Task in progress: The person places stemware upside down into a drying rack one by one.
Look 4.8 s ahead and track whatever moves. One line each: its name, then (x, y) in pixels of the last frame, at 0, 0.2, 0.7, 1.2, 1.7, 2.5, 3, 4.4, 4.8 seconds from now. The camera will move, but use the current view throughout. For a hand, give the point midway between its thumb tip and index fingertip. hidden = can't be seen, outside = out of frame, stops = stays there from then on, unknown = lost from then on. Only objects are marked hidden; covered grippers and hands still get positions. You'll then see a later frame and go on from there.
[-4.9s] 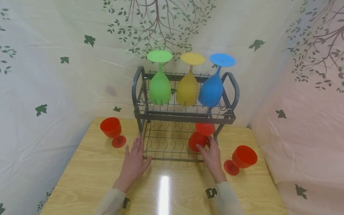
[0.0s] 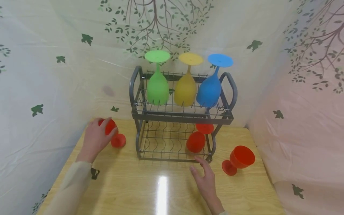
red plastic wine glass: (110, 130) (108, 131) (105, 136) (106, 141) (123, 147) (154, 153) (161, 156) (172, 159) (173, 159)
left hand: (114, 124) (110, 126) (100, 131) (93, 138) (106, 142) (136, 148) (144, 149) (157, 153) (158, 153)
right hand: (193, 162) (193, 161) (192, 161) (191, 161) (189, 160) (186, 161) (184, 162) (177, 161) (177, 160)

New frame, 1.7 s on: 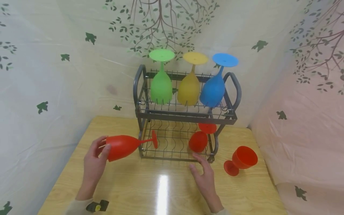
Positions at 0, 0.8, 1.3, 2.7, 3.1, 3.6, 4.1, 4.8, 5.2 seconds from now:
red plastic wine glass: (127, 146) (157, 153) (165, 156) (175, 158) (176, 158) (181, 156) (184, 153) (182, 144) (180, 140)
left hand: (109, 141) (139, 146) (147, 148) (159, 152) (161, 152) (155, 152) (146, 146) stops
right hand: (191, 160) (188, 160) (186, 161) (180, 160) (180, 159) (184, 157) (186, 153) (184, 146) (181, 142)

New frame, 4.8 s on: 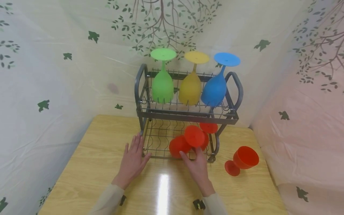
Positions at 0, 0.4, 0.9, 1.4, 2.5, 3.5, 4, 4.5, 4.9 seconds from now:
red plastic wine glass: (183, 144) (181, 140) (180, 139) stops
left hand: (147, 145) (147, 145) (147, 145) (147, 145) (147, 144) (146, 148) (144, 150) (142, 152) (142, 153)
right hand: (185, 146) (182, 141) (181, 139) (180, 139) (191, 146) (238, 154) (263, 157) (256, 160) (251, 161)

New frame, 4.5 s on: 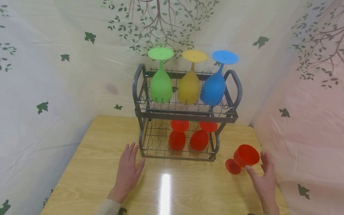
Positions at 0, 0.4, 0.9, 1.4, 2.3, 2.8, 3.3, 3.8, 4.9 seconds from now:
red plastic wine glass: (243, 159) (243, 159) (243, 158) (243, 157) (222, 161) (201, 167) (185, 167) (181, 165) (178, 163)
left hand: (141, 152) (141, 153) (143, 154) (145, 154) (156, 157) (164, 161) (168, 164) (172, 165) (167, 163)
right hand: (257, 158) (251, 159) (249, 159) (248, 158) (225, 161) (201, 166) (185, 168) (179, 167) (181, 165)

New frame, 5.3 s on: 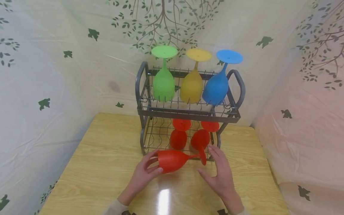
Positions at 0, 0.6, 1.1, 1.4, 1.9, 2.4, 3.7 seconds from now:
red plastic wine glass: (177, 160) (175, 157) (179, 158) (182, 158) (181, 158) (178, 153) (162, 142)
left hand: (162, 159) (158, 156) (163, 156) (165, 156) (165, 158) (147, 154) (145, 150)
right hand: (203, 159) (208, 157) (193, 161) (187, 162) (185, 160) (181, 155) (163, 143)

